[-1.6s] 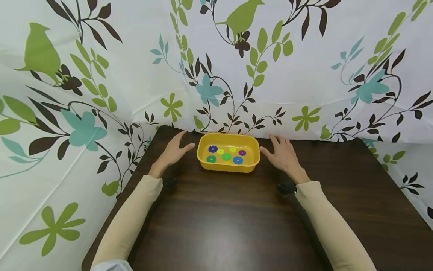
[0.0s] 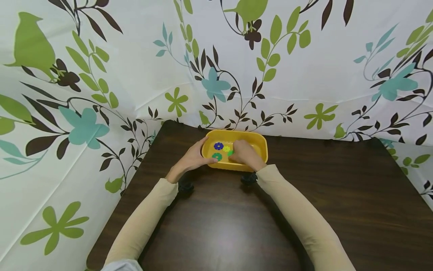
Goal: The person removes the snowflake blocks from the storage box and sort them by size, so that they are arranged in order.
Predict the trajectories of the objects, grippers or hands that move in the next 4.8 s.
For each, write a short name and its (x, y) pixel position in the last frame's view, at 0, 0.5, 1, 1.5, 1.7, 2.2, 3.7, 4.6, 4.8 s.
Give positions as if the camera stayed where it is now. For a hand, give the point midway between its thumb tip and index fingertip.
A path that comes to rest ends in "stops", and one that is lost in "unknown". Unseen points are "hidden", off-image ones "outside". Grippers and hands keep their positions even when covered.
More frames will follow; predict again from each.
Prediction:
bright green snowflake block: (231, 154) (231, 153) (247, 149) (270, 149) (276, 150) (275, 155) hidden hidden hidden
right hand: (231, 159) (231, 158) (246, 153) (267, 152) (273, 152) (274, 157) (247, 156) (244, 163) (243, 163)

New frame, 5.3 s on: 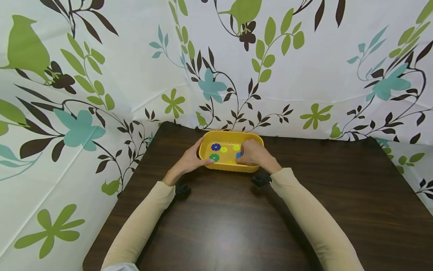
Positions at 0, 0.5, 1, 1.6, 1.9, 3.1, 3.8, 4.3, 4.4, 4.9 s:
light blue snowflake block: (239, 155) (252, 152) (271, 153) (280, 159) (281, 160) hidden (280, 161) stops
right hand: (241, 161) (250, 155) (270, 156) (280, 161) (280, 162) (241, 149) (213, 159) stops

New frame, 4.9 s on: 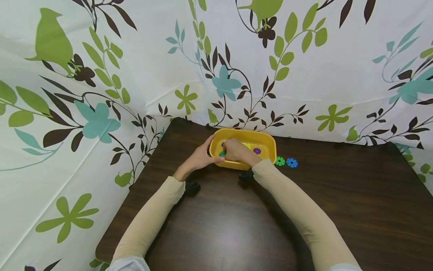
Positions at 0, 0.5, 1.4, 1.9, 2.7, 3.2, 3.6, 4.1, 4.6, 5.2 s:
dark green snowflake block: (223, 154) (231, 150) (276, 149) (298, 155) (305, 163) stops
right hand: (221, 158) (227, 153) (274, 151) (298, 157) (305, 165) (306, 164) (293, 152) (259, 146) (234, 146) (226, 149)

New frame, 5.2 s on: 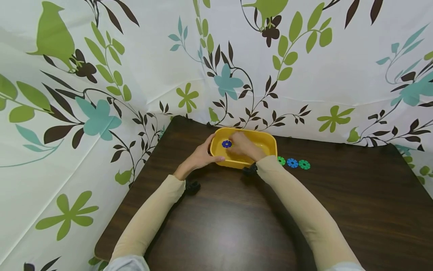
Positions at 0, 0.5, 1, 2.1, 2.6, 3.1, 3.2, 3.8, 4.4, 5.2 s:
dark blue snowflake block: (227, 144) (226, 144) (226, 145) (250, 142) (284, 147) (307, 156) (311, 158) (319, 164) stops
right hand: (226, 148) (225, 148) (224, 149) (249, 145) (282, 150) (308, 158) (311, 160) (320, 167) (319, 162) (253, 155)

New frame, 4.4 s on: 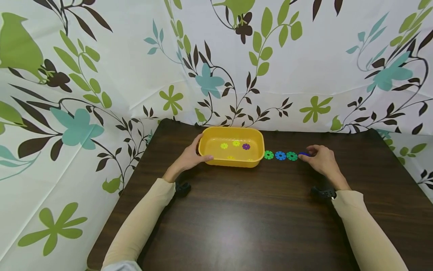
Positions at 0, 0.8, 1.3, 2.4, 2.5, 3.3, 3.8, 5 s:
yellow snowflake block: (231, 158) (231, 158) hidden (231, 158) (232, 157) (242, 147) (266, 145) (317, 156)
right hand: (304, 153) (240, 152) (230, 158) (231, 159) (232, 158) (241, 149) (267, 146) (319, 157)

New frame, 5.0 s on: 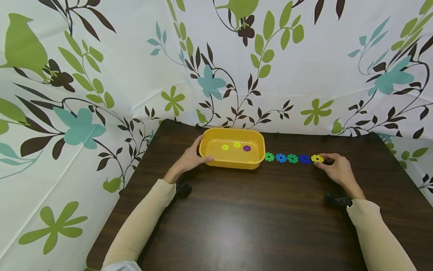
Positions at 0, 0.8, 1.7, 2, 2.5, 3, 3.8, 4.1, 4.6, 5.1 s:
purple snowflake block: (247, 148) (247, 148) (247, 148) (247, 148) (244, 147) (245, 146) (247, 143) (259, 144) (290, 148) (321, 155)
right hand: (320, 160) (320, 159) (250, 145) (246, 150) (244, 149) (243, 152) (248, 149) (258, 148) (291, 151) (322, 158)

